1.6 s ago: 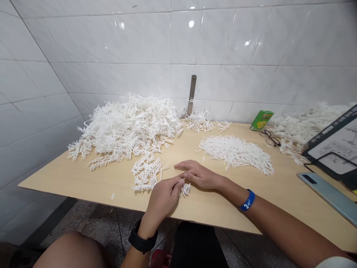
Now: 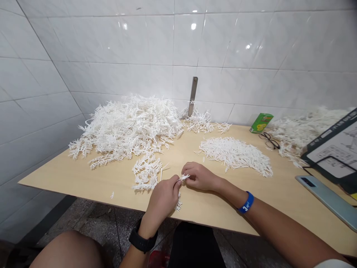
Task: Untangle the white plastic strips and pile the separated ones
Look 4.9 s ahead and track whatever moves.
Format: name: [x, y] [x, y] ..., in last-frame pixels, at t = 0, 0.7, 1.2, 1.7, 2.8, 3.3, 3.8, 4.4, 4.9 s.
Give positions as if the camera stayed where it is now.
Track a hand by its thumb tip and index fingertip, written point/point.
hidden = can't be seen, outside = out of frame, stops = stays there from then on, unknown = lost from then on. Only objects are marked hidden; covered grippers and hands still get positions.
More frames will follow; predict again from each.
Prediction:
left hand: [179, 182]/[178, 190] [175, 177]/[173, 187] [178, 181]/[175, 191] [176, 179]/[173, 190] [176, 179]/[175, 190] [177, 182]/[175, 193] [177, 179]/[177, 188] [174, 181]/[175, 191] [170, 177]/[171, 186]
right hand: [186, 180]/[186, 185] [181, 177]/[182, 177] [189, 172]/[192, 176] [192, 161]/[195, 165] [184, 170]/[191, 175] [184, 177]/[194, 183] [185, 171]/[192, 178] [201, 153]/[206, 163] [203, 151]/[206, 162]

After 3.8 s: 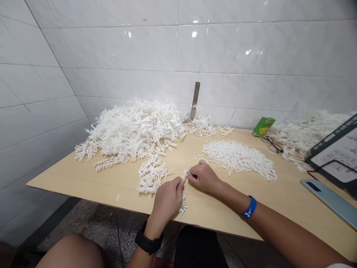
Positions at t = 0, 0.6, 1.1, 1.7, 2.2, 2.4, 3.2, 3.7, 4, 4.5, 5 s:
branched white plastic strip cluster: [160, 180] [158, 184] [156, 181] [160, 183] [158, 183] [157, 183] [158, 183] [157, 185] [170, 192] [183, 192] [195, 190]
left hand: [181, 183]/[181, 191] [178, 184]/[179, 194] [174, 180]/[176, 190] [181, 186]/[178, 197] [179, 188]/[177, 199] [177, 186]/[176, 197] [180, 189]/[179, 199] [180, 187]/[180, 198] [191, 207]/[198, 211] [213, 221]/[221, 215] [182, 193]/[182, 173]
right hand: [189, 174]/[196, 182] [204, 156]/[210, 166] [206, 155]/[210, 165] [186, 193]/[184, 182] [195, 167]/[200, 176] [207, 157]/[204, 159] [191, 172]/[194, 180] [201, 161]/[194, 150] [184, 196]/[173, 178] [187, 180]/[179, 172] [197, 164]/[187, 161]

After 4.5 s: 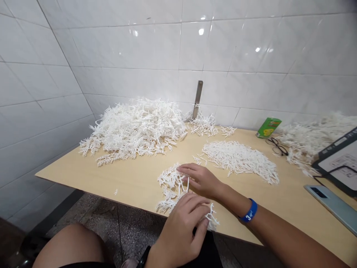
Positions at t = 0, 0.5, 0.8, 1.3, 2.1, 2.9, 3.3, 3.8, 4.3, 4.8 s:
branched white plastic strip cluster: [178, 191] [191, 189] [196, 187] [193, 178] [183, 169] [181, 163] [178, 160] [181, 163] [183, 167] [185, 167]
left hand: [205, 220]/[214, 215] [177, 191]/[178, 172] [194, 157]/[192, 160] [191, 144]/[192, 143] [185, 130]/[181, 138] [185, 140]/[184, 145] [178, 136]/[178, 139] [189, 146]/[188, 146] [195, 157]/[193, 156] [195, 152]/[192, 153]
right hand: [184, 179]/[176, 170] [194, 163]/[185, 160] [195, 159]/[195, 169] [192, 160]/[189, 163] [190, 159]/[185, 155] [192, 158]/[191, 167] [196, 156]/[194, 148] [197, 151]/[195, 149] [197, 153]/[196, 153] [190, 156]/[193, 162]

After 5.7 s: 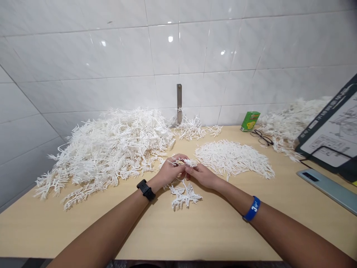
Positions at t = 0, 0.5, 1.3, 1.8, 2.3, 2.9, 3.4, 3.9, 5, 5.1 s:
branched white plastic strip cluster: [183, 184] [185, 185] [184, 188] [183, 184] [184, 185] [187, 190] [183, 188] [187, 184] [190, 191] [190, 191]
left hand: [190, 166]/[188, 161] [190, 165]/[194, 171] [179, 153]/[185, 158] [176, 150]/[183, 156] [183, 155]/[188, 154] [189, 160]/[190, 172] [174, 149]/[180, 155] [185, 159]/[189, 161] [185, 158]/[186, 164] [185, 158]/[186, 165]
right hand: [184, 168]/[183, 179] [183, 171]/[184, 182] [181, 177]/[190, 192] [189, 163]/[187, 171] [188, 160]/[187, 173] [183, 169]/[187, 182] [184, 175]/[189, 186] [191, 157]/[186, 170] [184, 172]/[184, 185] [184, 171]/[184, 185]

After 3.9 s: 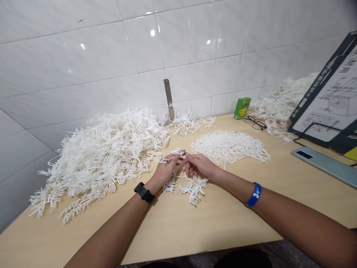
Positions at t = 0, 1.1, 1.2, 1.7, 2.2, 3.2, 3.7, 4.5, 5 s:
branched white plastic strip cluster: [185, 180] [189, 186] [189, 186] [189, 186] [188, 187] [184, 184] [184, 184] [185, 187] [187, 188]
left hand: [180, 155]/[185, 157] [179, 155]/[182, 160] [180, 155]/[182, 161] [184, 156]/[181, 169] [185, 157]/[184, 168] [176, 150]/[181, 155] [180, 153]/[185, 157] [184, 160]/[188, 168] [180, 156]/[185, 160]
right hand: [185, 153]/[182, 166] [179, 169]/[182, 182] [180, 168]/[182, 181] [182, 163]/[185, 180] [182, 163]/[182, 179] [195, 145]/[191, 150] [196, 146]/[191, 156] [179, 169]/[183, 180] [179, 169]/[187, 182]

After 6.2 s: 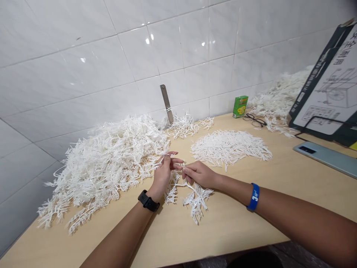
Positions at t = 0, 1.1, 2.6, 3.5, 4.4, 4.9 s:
branched white plastic strip cluster: [187, 188] [189, 191] [185, 192] [188, 194] [183, 196] [184, 196]
left hand: [169, 152]/[176, 154] [184, 161]/[189, 162] [173, 155]/[178, 157] [187, 165]/[188, 177] [179, 159]/[180, 178] [185, 165]/[186, 173]
right hand: [181, 171]/[184, 182] [182, 162]/[184, 178] [181, 175]/[186, 185] [184, 164]/[182, 161] [188, 160]/[182, 154] [187, 164]/[185, 166]

